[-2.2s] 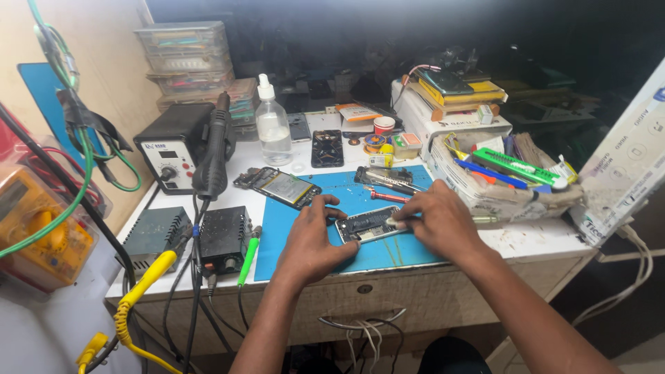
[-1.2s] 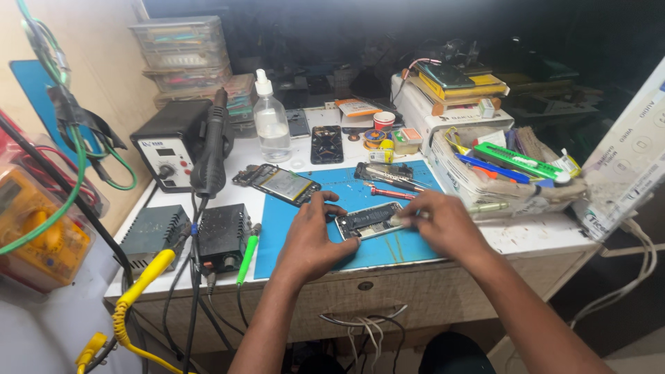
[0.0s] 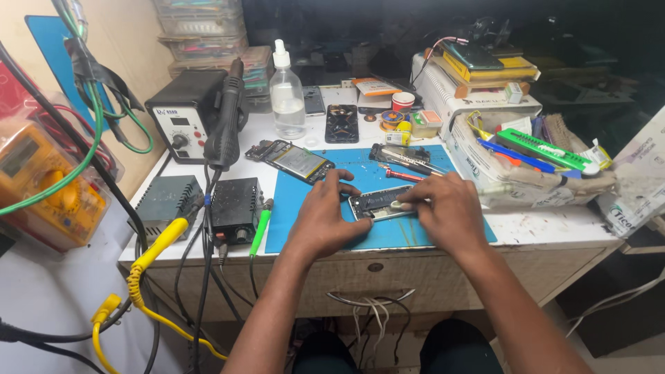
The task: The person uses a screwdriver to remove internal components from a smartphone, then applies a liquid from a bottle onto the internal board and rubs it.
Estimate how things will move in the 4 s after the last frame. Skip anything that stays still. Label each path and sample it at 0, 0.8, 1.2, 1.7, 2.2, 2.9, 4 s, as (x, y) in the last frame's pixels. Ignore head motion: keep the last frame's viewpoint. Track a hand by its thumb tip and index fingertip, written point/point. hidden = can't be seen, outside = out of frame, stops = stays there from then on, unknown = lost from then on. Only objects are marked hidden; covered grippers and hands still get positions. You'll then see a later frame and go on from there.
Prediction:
pale-handled cleaning brush: (454, 198) (420, 194) (420, 194) (423, 194) (419, 195) (417, 192) hidden
right hand: (410, 207)/(398, 204) (386, 206)/(376, 201) (383, 207)/(379, 201) (385, 205)/(377, 200) (385, 202)/(377, 199) (385, 203)/(375, 199) (378, 175)/(384, 171)

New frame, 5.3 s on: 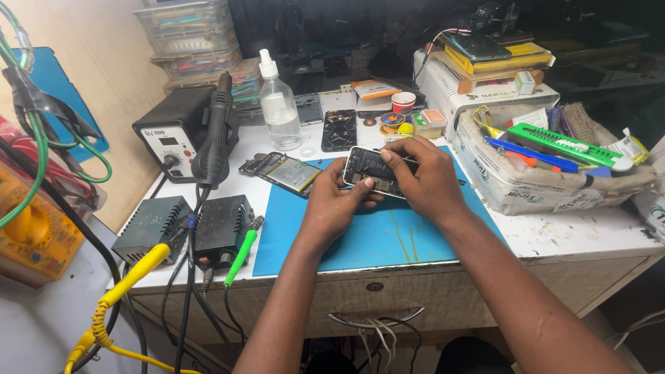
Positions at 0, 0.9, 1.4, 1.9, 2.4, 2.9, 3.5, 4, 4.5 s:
left hand: (372, 179)/(368, 164) (367, 177)/(363, 166) (370, 177)/(365, 164) (369, 179)/(364, 162) (368, 177)/(363, 160) (367, 177)/(361, 158) (366, 178)/(363, 155) (369, 176)/(362, 158) (357, 165)/(362, 155)

